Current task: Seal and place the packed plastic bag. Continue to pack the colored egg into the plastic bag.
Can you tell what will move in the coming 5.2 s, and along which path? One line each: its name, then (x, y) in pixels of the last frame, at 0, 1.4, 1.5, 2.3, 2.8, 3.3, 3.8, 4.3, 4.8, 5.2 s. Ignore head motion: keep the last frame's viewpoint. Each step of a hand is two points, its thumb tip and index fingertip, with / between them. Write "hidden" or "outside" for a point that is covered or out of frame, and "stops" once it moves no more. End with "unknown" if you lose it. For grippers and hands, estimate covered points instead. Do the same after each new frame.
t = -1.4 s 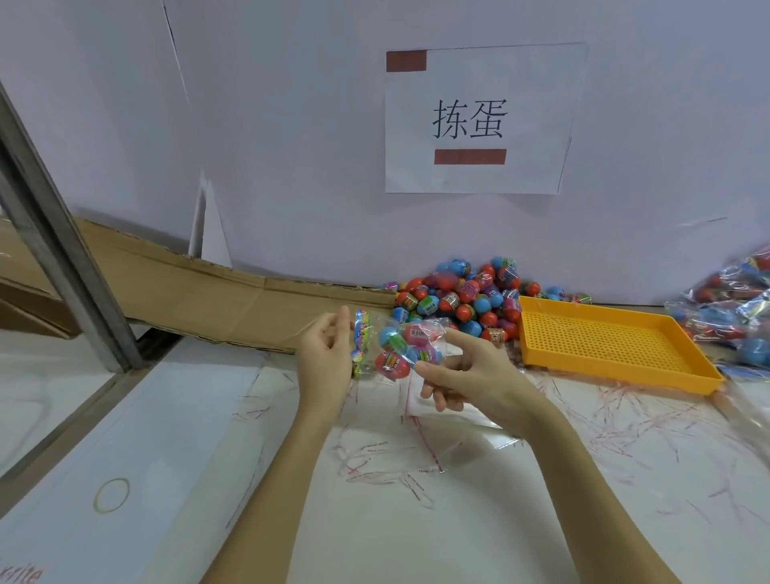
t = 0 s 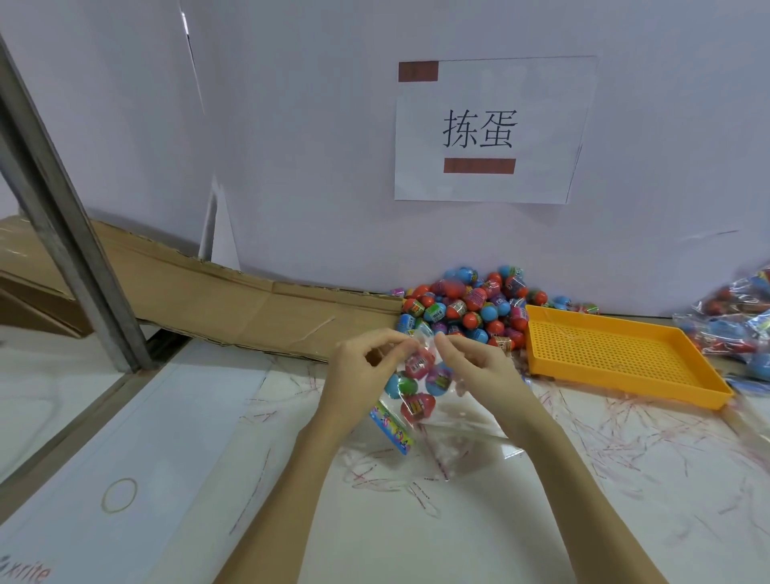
clear bag packed with colored eggs: (411, 391) (410, 320) (415, 331) (447, 330) (424, 352) (759, 301) stops
clear plastic bag with colorful header: hidden hidden hidden hidden hidden (466, 400) (425, 364) (428, 369) (444, 357) (453, 351)
clear plastic bag with colorful header: hidden hidden hidden hidden hidden hidden hidden (433, 383) (406, 368) (392, 404)
left hand: (413, 343)/(417, 343) (389, 306)/(382, 302) (420, 333)/(392, 311) (395, 321)/(388, 300) (382, 320)/(391, 338) (440, 397)/(440, 382) (418, 343)/(405, 352) (411, 336)/(402, 364) (376, 332)/(382, 332) (409, 335)/(398, 311)
right hand: (438, 333)/(419, 343) (446, 329)/(437, 332) (443, 331)/(438, 335) (458, 327)/(447, 322) (429, 345)/(421, 356) (508, 315)/(487, 315) (433, 360)/(428, 355) (451, 326)/(439, 361) (505, 322)/(493, 321) (503, 314)/(487, 314)

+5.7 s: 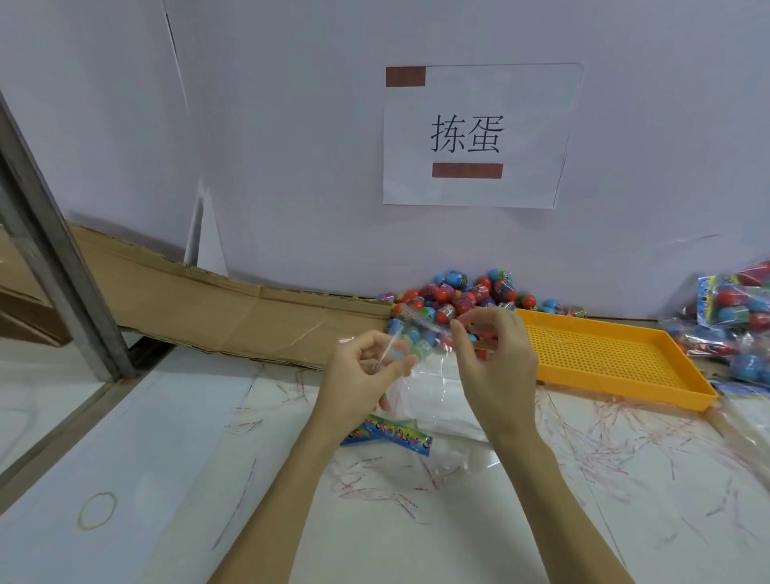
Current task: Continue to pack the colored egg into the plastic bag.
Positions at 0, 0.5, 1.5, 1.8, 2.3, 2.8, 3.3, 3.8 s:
clear plastic bag with colorful header: (415, 379) (391, 403) (403, 330) (409, 326) (387, 374) (360, 348) (361, 349) (397, 367)
left hand: (414, 357)/(406, 349) (424, 367)/(411, 360) (393, 335)/(381, 344) (390, 335)/(384, 342) (413, 370)/(403, 341) (376, 336)/(359, 327) (376, 339)/(360, 340) (415, 368)/(395, 352)
right hand: (453, 323)/(461, 316) (406, 365)/(421, 368) (439, 332)/(421, 325) (432, 336)/(414, 325) (402, 364)/(382, 356) (452, 338)/(438, 337) (471, 359)/(469, 356) (460, 355)/(453, 343)

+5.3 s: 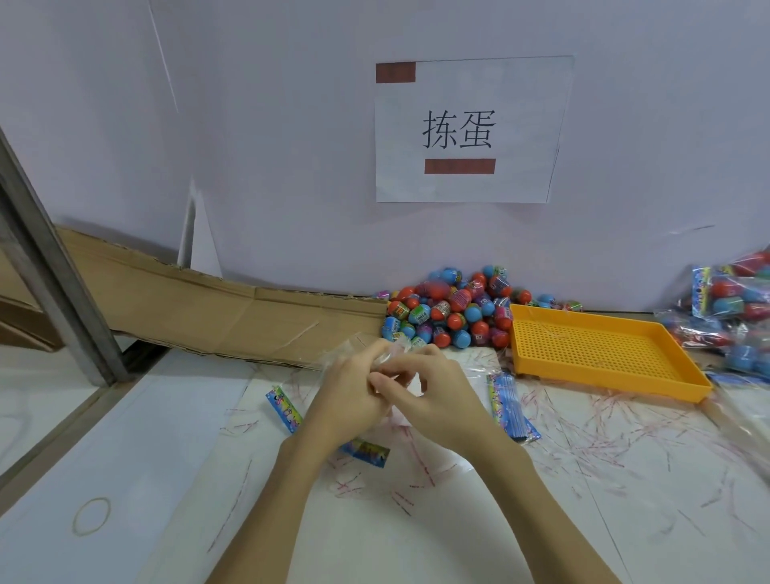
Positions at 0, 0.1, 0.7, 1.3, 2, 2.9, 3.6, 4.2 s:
clear plastic bag with colorful header: (373, 403) (373, 406) (394, 386) (388, 359) (351, 344) (379, 362) (389, 369) (376, 372)
red toy egg: hidden hidden (389, 372) (373, 359) (339, 341) (357, 358) (371, 359) (364, 357)
blue toy egg with green label: hidden hidden hidden hidden hidden (461, 319) (410, 339) (393, 348)
left hand: (407, 373)/(401, 369) (412, 379)/(405, 372) (416, 378)/(401, 373) (400, 356)/(385, 351) (357, 336)/(344, 311) (390, 353)/(373, 317) (400, 366)/(389, 334) (400, 352)/(391, 328)
right hand: (374, 375)/(364, 380) (372, 380)/(369, 389) (405, 353)/(407, 347) (432, 328)/(449, 300) (403, 333)/(392, 335) (451, 317)/(477, 296) (408, 349)/(415, 324) (406, 340)/(402, 344)

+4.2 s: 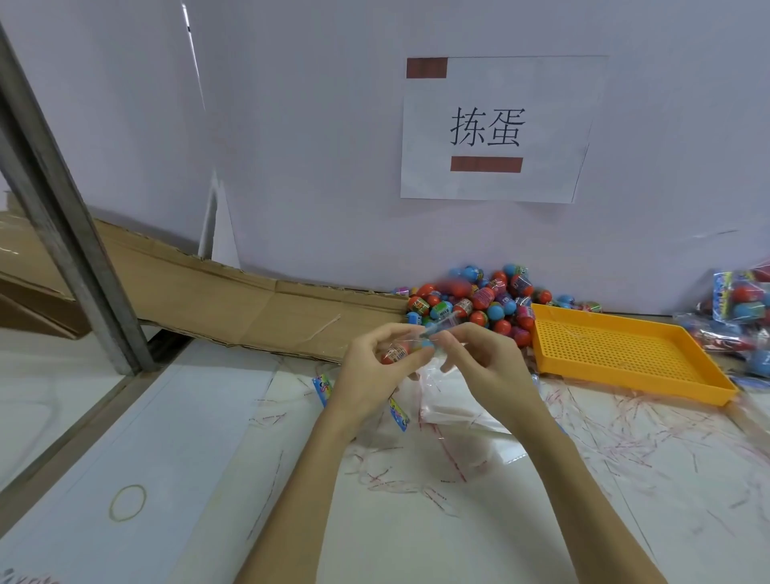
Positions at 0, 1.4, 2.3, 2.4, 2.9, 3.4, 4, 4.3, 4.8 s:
clear plastic bag with colorful header: (407, 367) (433, 353) (414, 349) (412, 348) (386, 339) (368, 334) (389, 333) (403, 350) (422, 358)
red toy egg: (395, 353) (428, 340) (399, 351) (397, 351) (369, 351) (352, 342) (367, 340) (384, 350) (398, 361)
blue toy egg with green label: (422, 344) (437, 358) (413, 356) (411, 356) (384, 349) (381, 343) (396, 349) (411, 367) (424, 358)
red toy egg: hidden hidden hidden hidden hidden hidden hidden (480, 329) (469, 306)
left hand: (432, 348)/(422, 324) (363, 307)/(381, 324) (434, 363)/(414, 328) (436, 365)/(412, 336) (418, 334)/(384, 341) (373, 300)/(371, 321) (392, 309)/(391, 331) (424, 330)/(407, 340) (452, 366)/(417, 347)
right hand: (438, 337)/(433, 340) (443, 345)/(444, 339) (424, 346)/(422, 346) (428, 342)/(425, 341) (450, 347)/(439, 351) (441, 353)/(428, 346) (470, 326)/(464, 305) (479, 333)/(472, 316) (474, 316)/(480, 294)

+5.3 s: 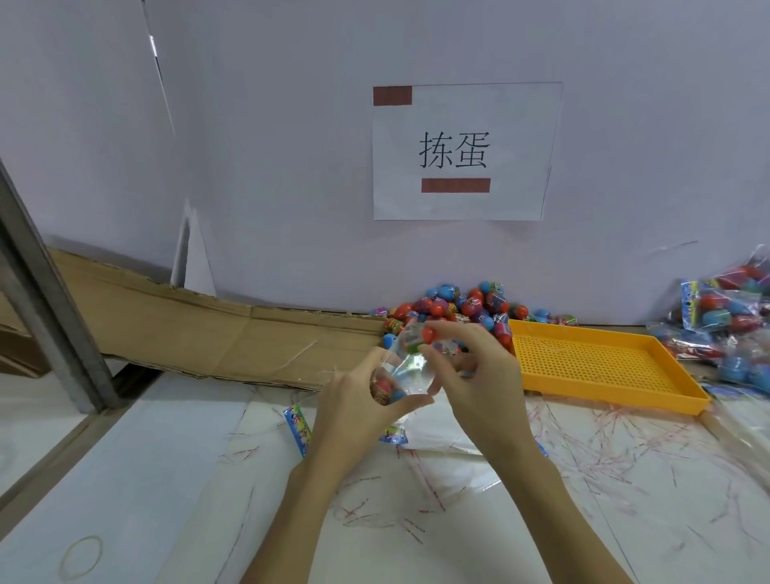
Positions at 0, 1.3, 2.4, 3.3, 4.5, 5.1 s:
clear plastic bag with colorful header: (399, 376) (377, 380) (388, 388) stops
blue toy egg with green label: (396, 394) (381, 397) (388, 412) hidden hidden hidden
red toy egg: (420, 336) (357, 367) (371, 373) (380, 376) stops
blue toy egg: hidden hidden (444, 338) (422, 341) (405, 361) (405, 375)
left hand: (433, 391)/(399, 362) (389, 355)/(370, 373) (412, 370)/(382, 375) (422, 387)/(388, 370) (416, 386)/(388, 358) (420, 383)/(406, 363)
right hand: (428, 349)/(429, 325) (447, 354)/(433, 346) (435, 344)/(440, 323) (422, 353)/(417, 326) (411, 370)/(405, 351) (424, 367)/(398, 363)

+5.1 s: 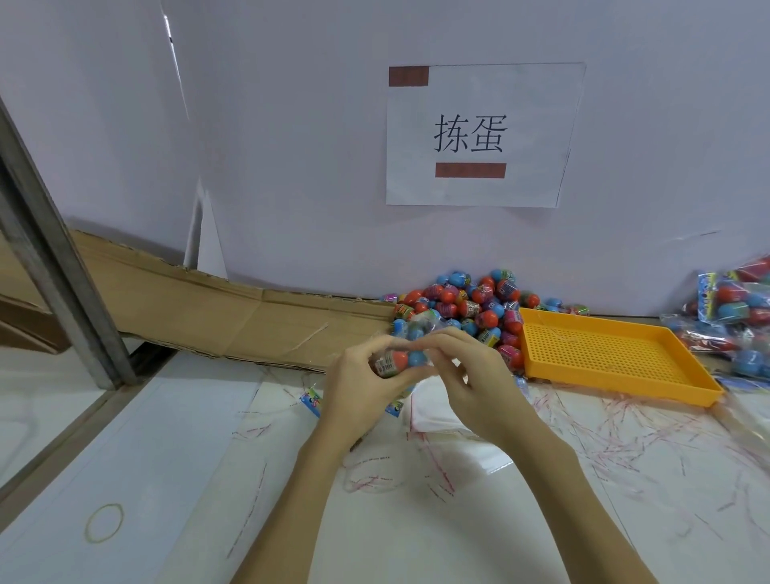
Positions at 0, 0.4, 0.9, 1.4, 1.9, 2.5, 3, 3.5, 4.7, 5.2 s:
clear plastic bag with colorful header: (401, 367) (398, 383) (407, 374) (413, 390) (420, 401) (421, 415) (420, 419) (385, 412) (398, 424) (396, 430)
red toy egg: hidden (394, 402) (397, 393) (400, 412) (412, 424) (411, 435) (409, 439) (367, 419) (385, 432) (383, 436)
blue toy egg with green label: hidden (409, 394) (421, 389) (426, 408) (436, 421) (437, 436) (436, 439) (386, 432) (410, 442) (406, 448)
red toy egg: (391, 361) (385, 385) (395, 365) (391, 382) (403, 391) (411, 402) (413, 405) (373, 395) (396, 406) (395, 410)
blue toy egg: (416, 359) (411, 370) (415, 360) (415, 374) (425, 388) (433, 401) (433, 404) (395, 400) (418, 407) (416, 414)
left hand: (432, 366)/(417, 347) (414, 337)/(403, 357) (392, 314)/(412, 336) (388, 335)/(399, 340) (397, 342)/(412, 345) (412, 356)/(421, 355) (414, 362)/(424, 355) (366, 350)/(387, 363) (407, 360)/(418, 361) (409, 361)/(423, 357)
right hand: (435, 352)/(409, 347) (415, 358)/(413, 345) (436, 343)/(429, 347) (432, 344)/(427, 350) (416, 353)/(416, 343) (420, 355)/(421, 350) (423, 358)/(421, 350) (480, 332)/(476, 325) (416, 357)/(413, 350) (422, 358)/(423, 354)

